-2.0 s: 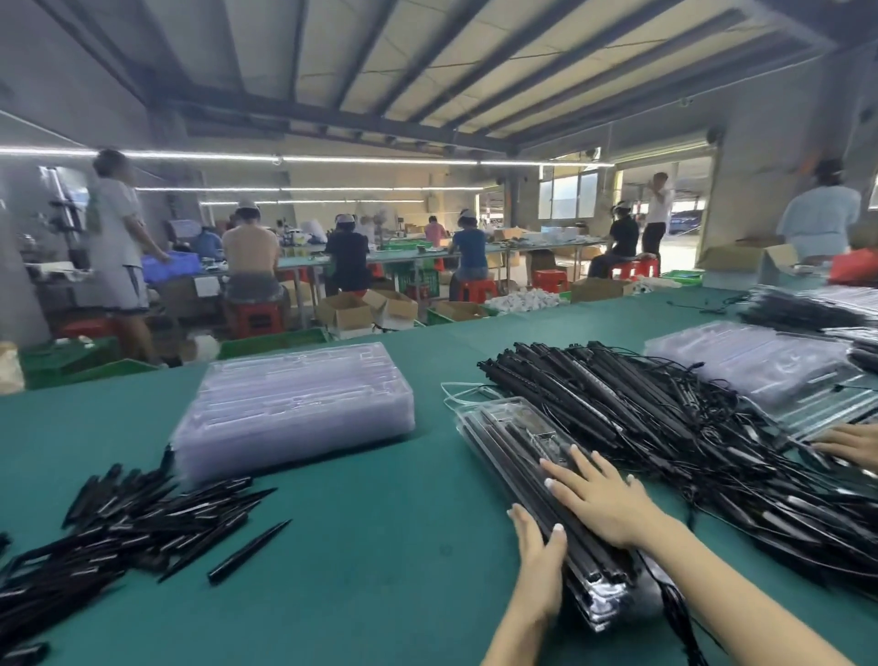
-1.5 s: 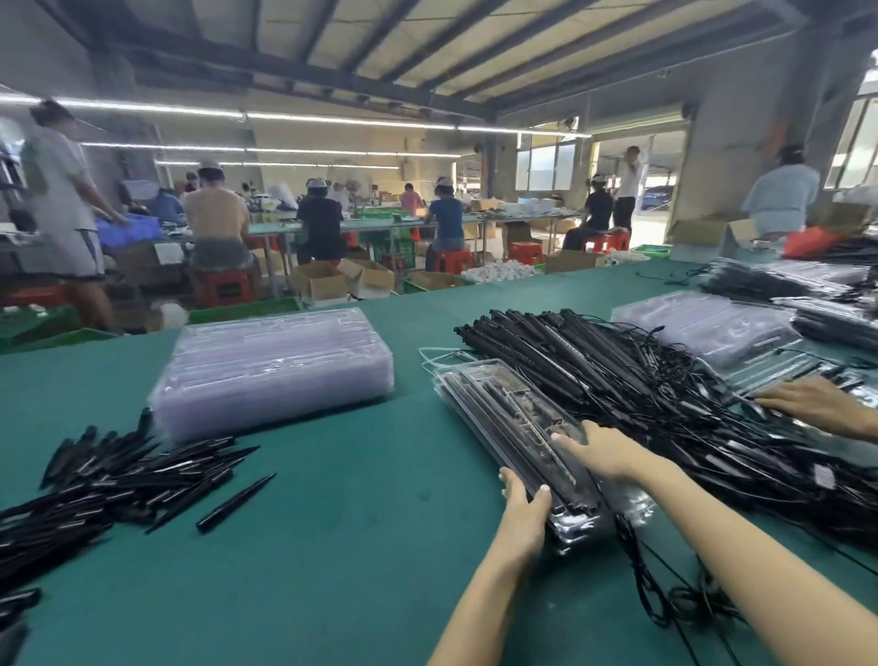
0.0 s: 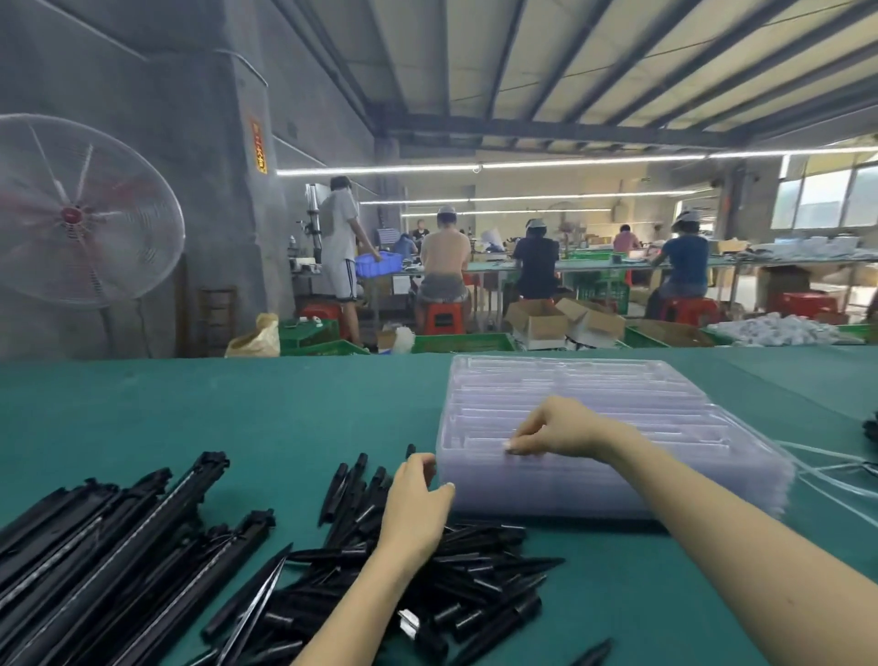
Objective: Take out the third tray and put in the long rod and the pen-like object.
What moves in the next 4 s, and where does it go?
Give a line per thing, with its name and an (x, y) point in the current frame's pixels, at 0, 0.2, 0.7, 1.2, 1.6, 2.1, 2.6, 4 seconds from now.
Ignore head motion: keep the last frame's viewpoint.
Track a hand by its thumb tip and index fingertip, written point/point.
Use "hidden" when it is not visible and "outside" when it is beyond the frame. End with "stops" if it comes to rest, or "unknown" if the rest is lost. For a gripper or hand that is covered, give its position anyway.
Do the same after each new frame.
left hand: (446, 481)/(437, 454) (447, 479)/(429, 443) (502, 504)/(510, 429) (512, 508)/(521, 443) (521, 474)/(496, 432) (475, 404)/(485, 399) (478, 419)/(485, 396) (479, 406)/(453, 393)
right hand: (500, 447)/(505, 456) (499, 439)/(506, 452) (511, 429)/(528, 452) (523, 422)/(518, 432) (511, 407)/(506, 403) (541, 381)/(545, 384) (546, 342)/(553, 346) (530, 398)/(511, 377)

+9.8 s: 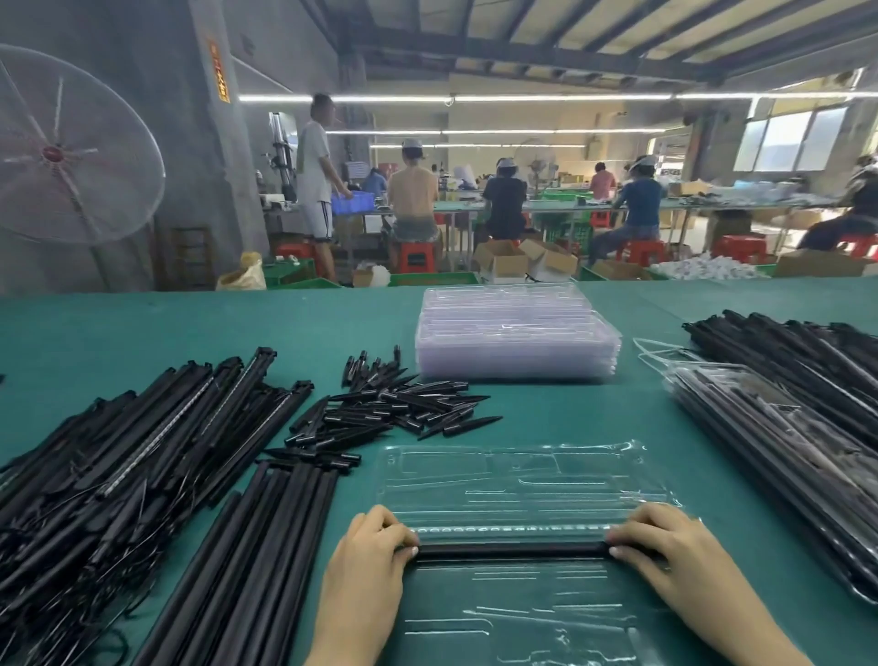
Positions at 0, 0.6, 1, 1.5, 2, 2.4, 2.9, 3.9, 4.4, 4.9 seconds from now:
long black rod: (510, 552) (531, 552) (529, 552) (539, 551) (528, 554) stops
black pen-like spike: (472, 426) (472, 426) (472, 426) (472, 426) (472, 426) (461, 432) (534, 483) (603, 615) (602, 616) (586, 620)
left hand: (420, 530)/(424, 530) (407, 533)/(419, 530) (380, 537)/(414, 529) (453, 521)/(450, 467) (464, 574)/(466, 552) (457, 575)/(462, 560) (453, 540)/(459, 488) (478, 586)/(521, 581) (480, 583)/(522, 580) unknown
right hand: (619, 574)/(612, 559) (669, 557)/(671, 558) (679, 561)/(669, 558) (649, 537)/(673, 571) (487, 442)/(470, 421) (454, 430)/(457, 419) (561, 467)/(557, 447) (615, 616)/(618, 603) (641, 610)/(638, 601) unknown

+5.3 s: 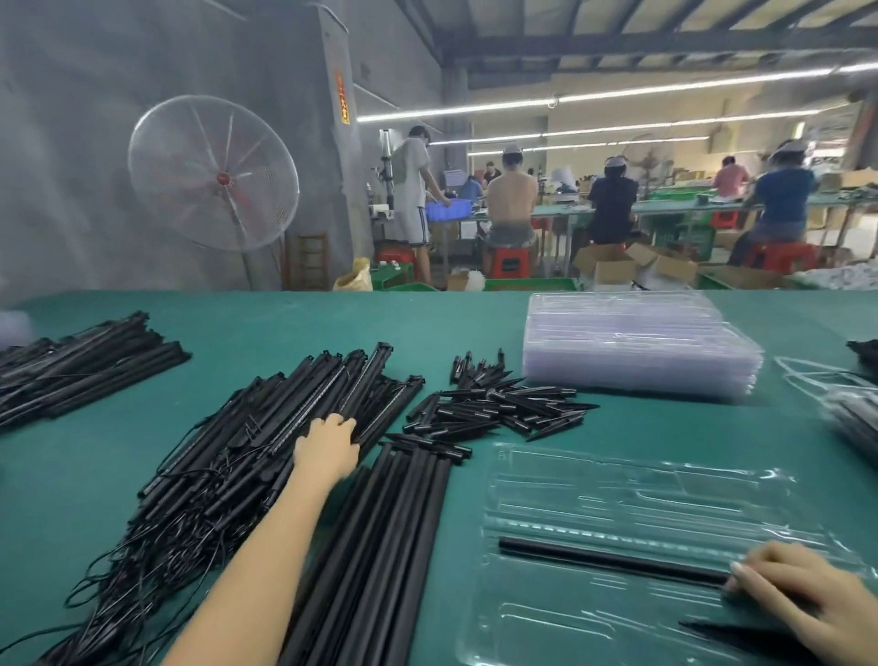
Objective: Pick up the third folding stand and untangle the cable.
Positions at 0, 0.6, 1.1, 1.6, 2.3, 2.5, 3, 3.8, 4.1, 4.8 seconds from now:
black folding stand with cable: (336, 412) (342, 409) (345, 416) (423, 406) (548, 381) (605, 357) (447, 389) (437, 412) (371, 478) (327, 522)

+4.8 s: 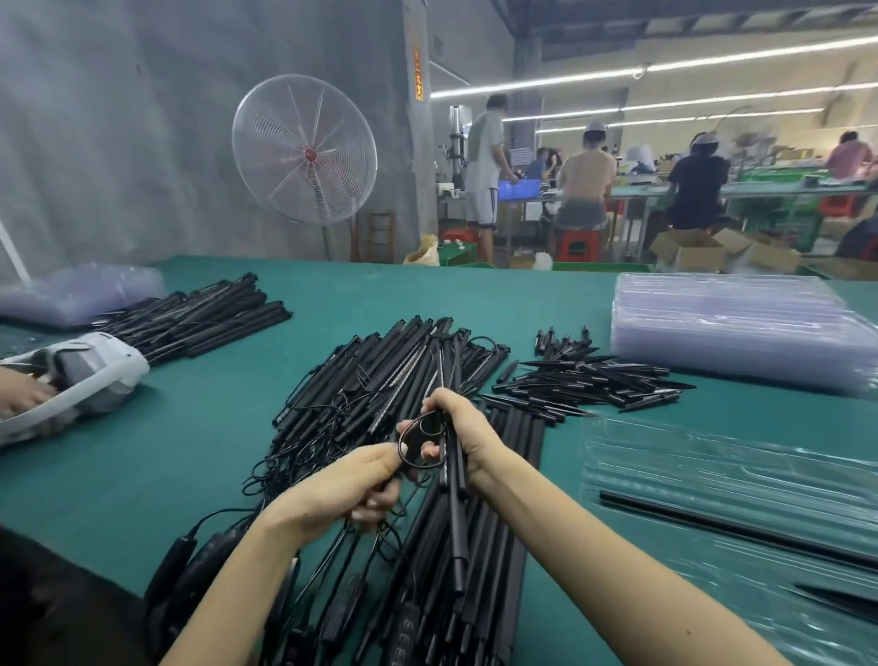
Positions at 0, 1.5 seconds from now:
black folding stand with cable: (453, 453) (417, 490)
left hand: (413, 438)/(413, 479) (340, 552)/(345, 592)
right hand: (421, 409)/(425, 413) (369, 479)/(385, 507)

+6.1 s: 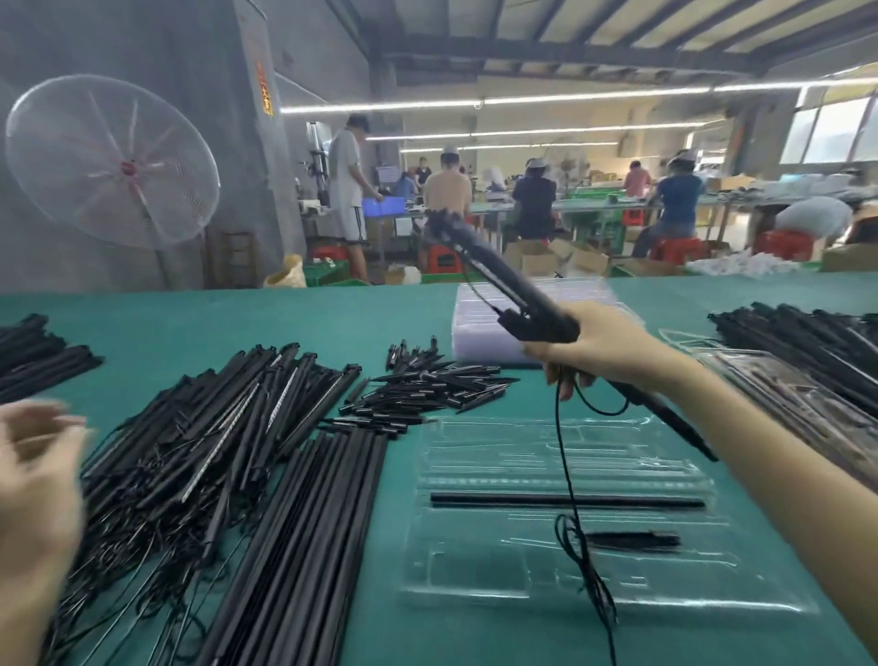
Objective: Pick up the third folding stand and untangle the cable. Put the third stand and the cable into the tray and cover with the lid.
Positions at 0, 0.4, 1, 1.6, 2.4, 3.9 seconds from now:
black folding stand with cable: hidden (530, 408) (519, 400) (578, 497) (584, 502) (590, 517)

